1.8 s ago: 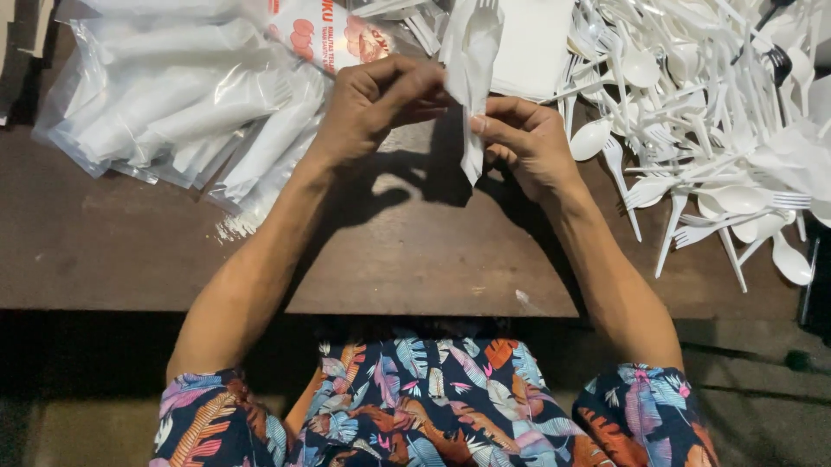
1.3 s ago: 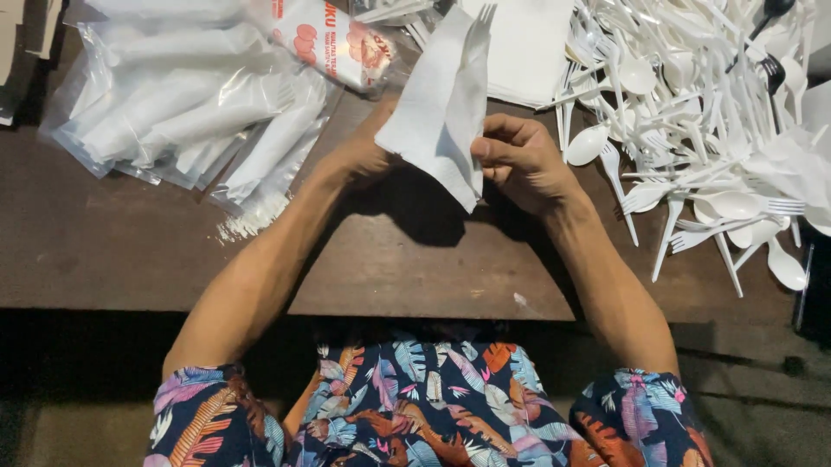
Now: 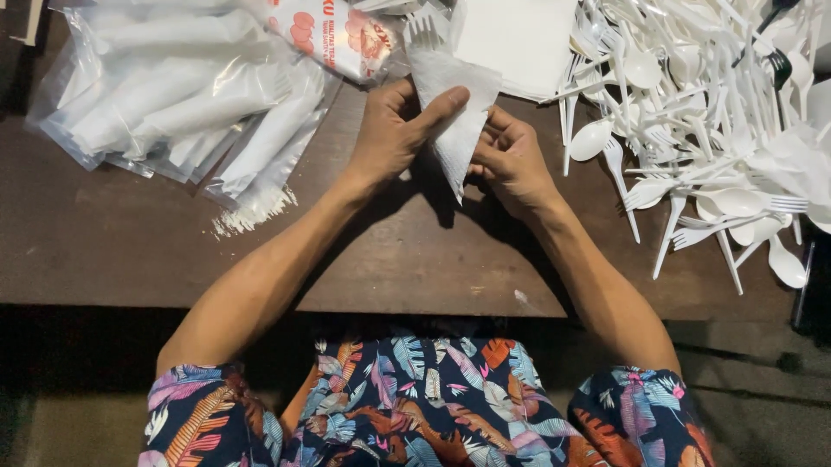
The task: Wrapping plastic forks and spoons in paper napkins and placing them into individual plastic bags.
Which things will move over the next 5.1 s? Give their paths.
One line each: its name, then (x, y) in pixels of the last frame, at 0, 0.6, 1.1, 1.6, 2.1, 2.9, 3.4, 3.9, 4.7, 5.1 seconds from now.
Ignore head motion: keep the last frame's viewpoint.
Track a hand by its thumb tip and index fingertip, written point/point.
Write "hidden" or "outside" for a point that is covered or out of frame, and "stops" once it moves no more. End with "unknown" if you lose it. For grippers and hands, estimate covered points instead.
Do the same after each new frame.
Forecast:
plastic fork and spoon wrapped in a white napkin: (449, 109) (433, 89) (438, 99) (445, 98) (473, 100) (463, 121) (473, 127) (473, 124) (522, 92) (532, 86)
left hand: (462, 97)/(460, 102) (443, 80)/(435, 102) (466, 106)/(456, 82) (469, 117)/(448, 65) (475, 117)/(471, 96) (463, 130)/(466, 117) (473, 141)/(461, 96) (473, 146)/(464, 101) (373, 70)/(375, 62) (377, 33)/(384, 47)
right hand: (461, 138)/(460, 121) (463, 127)/(471, 112) (459, 136)/(478, 94) (456, 145)/(462, 112) (472, 130)/(475, 104) (483, 121)/(479, 97) (477, 124)/(479, 121) (474, 132)/(480, 123) (529, 81)/(532, 84) (538, 77)/(537, 78)

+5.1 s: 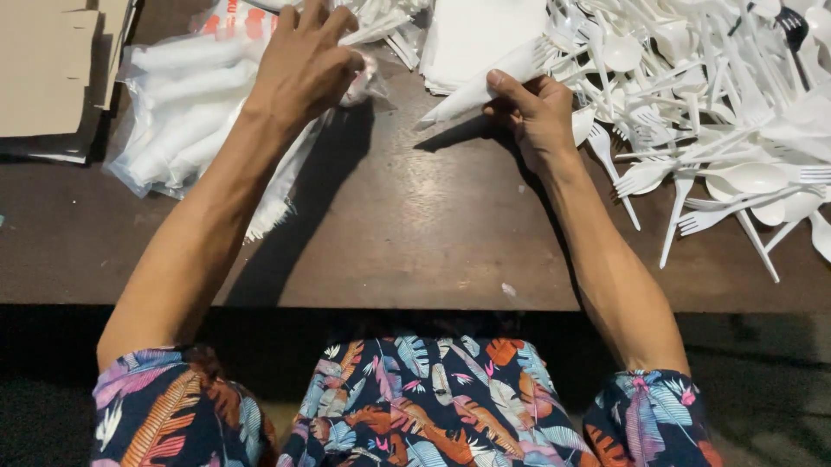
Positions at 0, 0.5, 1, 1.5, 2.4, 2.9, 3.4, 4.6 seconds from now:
plastic fork and spoon wrapped in a white napkin: (487, 86) (487, 90) (480, 117) (464, 164) (462, 179) stops
small clear plastic bag: hidden hidden hidden hidden hidden (337, 85) (333, 58) (409, 101)
left hand: (350, 61)/(360, 72) (345, 81)/(352, 82) (334, 78)/(341, 79) (333, 81)/(340, 88) (329, 65)/(327, 67) (347, 82)/(351, 85) (346, 30)/(340, 54) (390, 123)/(390, 129)
right hand: (490, 77)/(497, 78) (490, 80)/(491, 87) (479, 108)/(484, 111) (457, 157)/(471, 123) (443, 180)/(447, 141) (351, 81)/(342, 65) (341, 55)/(337, 20) (466, 110)/(453, 86)

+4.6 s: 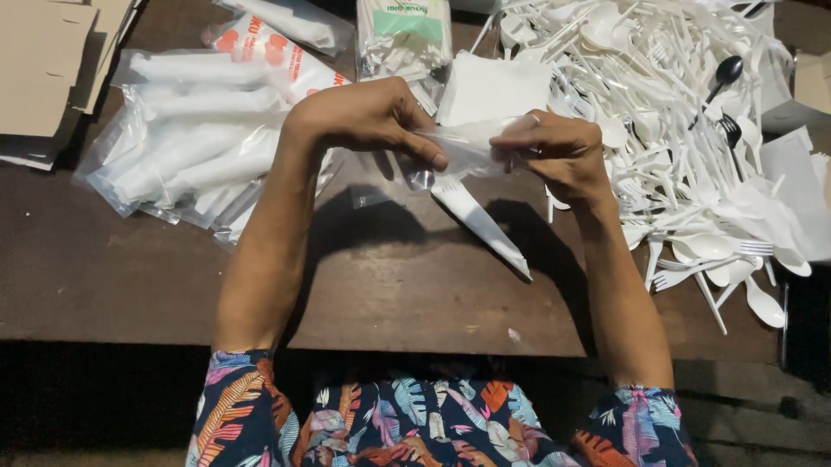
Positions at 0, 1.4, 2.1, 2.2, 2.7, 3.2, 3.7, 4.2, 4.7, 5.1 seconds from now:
plastic fork and spoon wrapped in a white napkin: (480, 224) (480, 224) (480, 224) (480, 224) (480, 224) (480, 224) (480, 224) (475, 220) (477, 218) (540, 139)
small clear plastic bag: (461, 149) (487, 163) (478, 149) (484, 152) (484, 151) (479, 149) (434, 155) (421, 148) (421, 160) (420, 147)
left hand: (445, 168)/(436, 172) (470, 190)/(480, 152) (452, 172)/(462, 133) (475, 189)/(477, 123) (498, 181)/(488, 140) (477, 183)/(486, 129) (421, 162)/(432, 135) (422, 164)/(420, 128) (421, 173)/(424, 146) (421, 168)/(416, 137)
right hand: (513, 164)/(500, 140) (477, 168)/(483, 170) (498, 150)/(496, 132) (492, 158)/(493, 135) (491, 158)/(495, 144) (489, 166)/(487, 138) (517, 131)/(515, 114) (459, 213)/(478, 201) (457, 215)/(472, 205) (547, 125)/(567, 114)

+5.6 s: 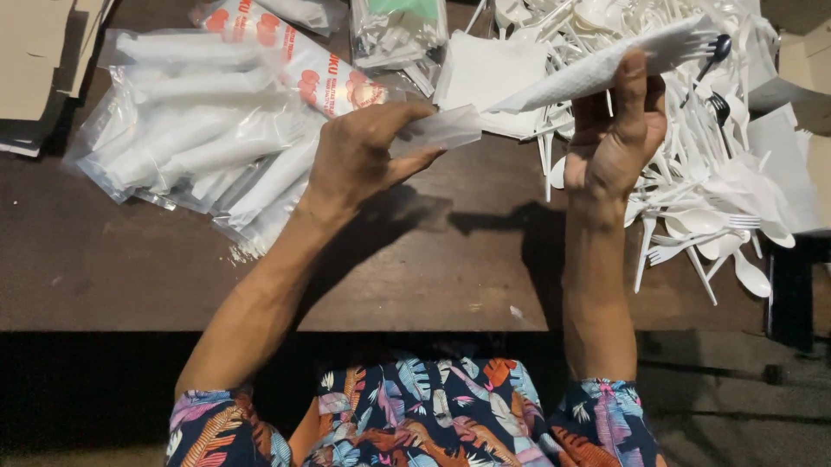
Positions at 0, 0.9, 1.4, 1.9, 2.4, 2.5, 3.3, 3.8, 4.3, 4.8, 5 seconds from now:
plastic fork and spoon wrapped in a white napkin: (604, 69) (492, 96) (492, 97) (472, 120) (472, 129) (473, 129) (433, 151) (422, 175) (416, 179) (414, 182) (429, 175)
small clear plastic bag: (434, 132) (421, 135) (417, 166) (428, 189) (419, 188) (420, 183) (422, 178) (418, 177) (415, 178) (415, 182) (423, 178)
left hand: (443, 148)/(428, 115) (445, 147)/(426, 104) (454, 158)/(446, 118) (451, 154)/(449, 127) (450, 161)/(450, 135) (452, 159)/(450, 132) (454, 146)/(433, 102) (450, 140)/(433, 102) (443, 128)/(430, 103) (444, 130)/(429, 102) (427, 111)/(406, 88)
right hand: (631, 65)/(633, 47) (519, 91)/(535, 69) (512, 83)/(520, 60) (483, 106)/(501, 90) (517, 93)/(522, 78) (515, 92)/(523, 84) (471, 114)/(482, 106) (476, 122)/(482, 119) (469, 135)/(474, 128) (451, 148)/(460, 108) (461, 138)/(466, 122)

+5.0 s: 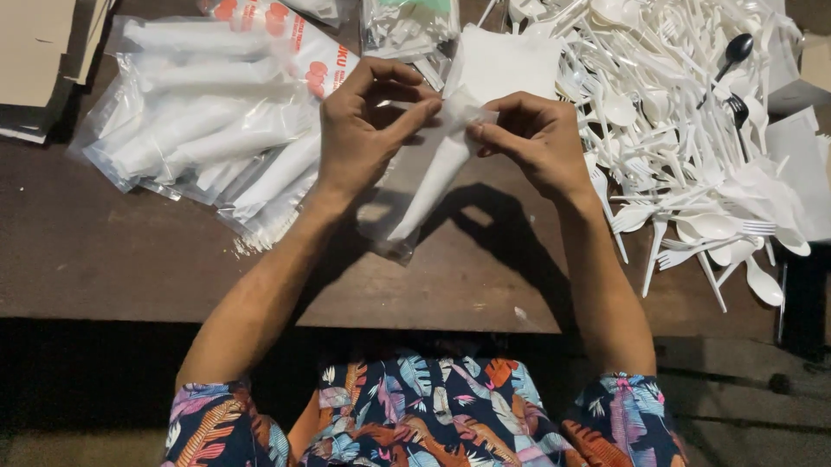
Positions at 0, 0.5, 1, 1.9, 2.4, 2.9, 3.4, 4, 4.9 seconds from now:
plastic fork and spoon wrapped in a white napkin: (438, 173) (444, 160) (436, 148) (383, 100) (388, 107) (386, 110) (413, 126) (421, 139) (422, 144)
small clear plastic bag: (431, 175) (444, 160) (436, 148) (382, 94) (388, 100) (387, 103) (410, 120) (416, 133) (417, 139)
paper-wrapped toothpick: hidden hidden hidden hidden hidden (449, 76) outside (513, 29) (448, 84)
left hand: (437, 107)/(417, 83) (455, 167)/(444, 156) (439, 161)/(439, 133) (393, 108)/(389, 88) (401, 117)/(393, 92) (398, 118)/(392, 92) (420, 136)/(417, 127) (431, 150)/(435, 126) (431, 154)/(433, 126)
right hand: (471, 135)/(476, 119) (481, 130)/(489, 113) (522, 87)/(514, 89) (431, 75)/(440, 58) (437, 71)/(444, 75) (448, 54)/(452, 39) outside outside (487, 61)/(484, 50)

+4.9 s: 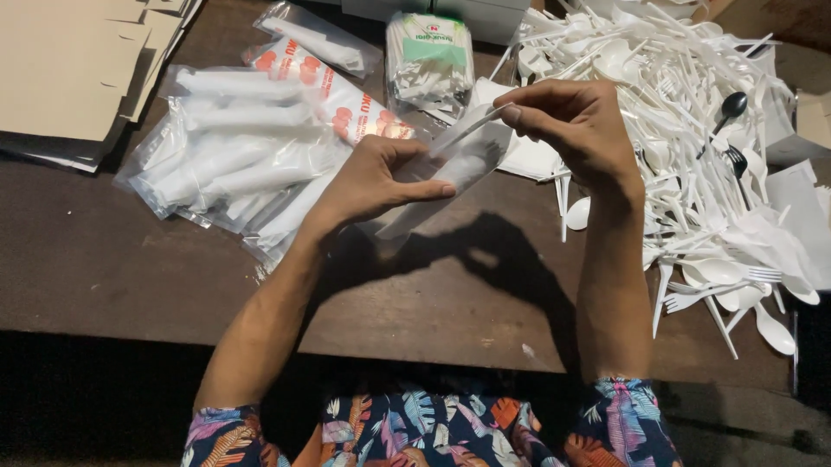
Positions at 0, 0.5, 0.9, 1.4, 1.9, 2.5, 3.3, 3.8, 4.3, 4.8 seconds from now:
plastic fork and spoon wrapped in a white napkin: (441, 183) (441, 181) (442, 180) (441, 176) (453, 162) (459, 163) (474, 99) (324, 56) (246, 86) (246, 86)
small clear plastic bag: (438, 178) (438, 176) (438, 174) (438, 170) (449, 157) (455, 158) (473, 93) (322, 48) (246, 86) (246, 86)
left hand: (450, 192)/(452, 166) (452, 187)/(454, 159) (451, 186)/(453, 157) (454, 180)/(455, 155) (459, 173)/(456, 149) (460, 176)/(456, 151) (441, 143)/(389, 90) (457, 210)/(465, 174) (431, 184)/(430, 157) (445, 154)/(447, 141)
right hand: (503, 113)/(500, 103) (495, 113)/(497, 99) (488, 128)/(480, 117) (470, 151)/(462, 131) (477, 123)/(483, 102) (478, 119)/(486, 90) (529, 80)/(538, 67) (379, 46)/(380, 41) (323, 80)/(331, 81) (527, 154)/(532, 142)

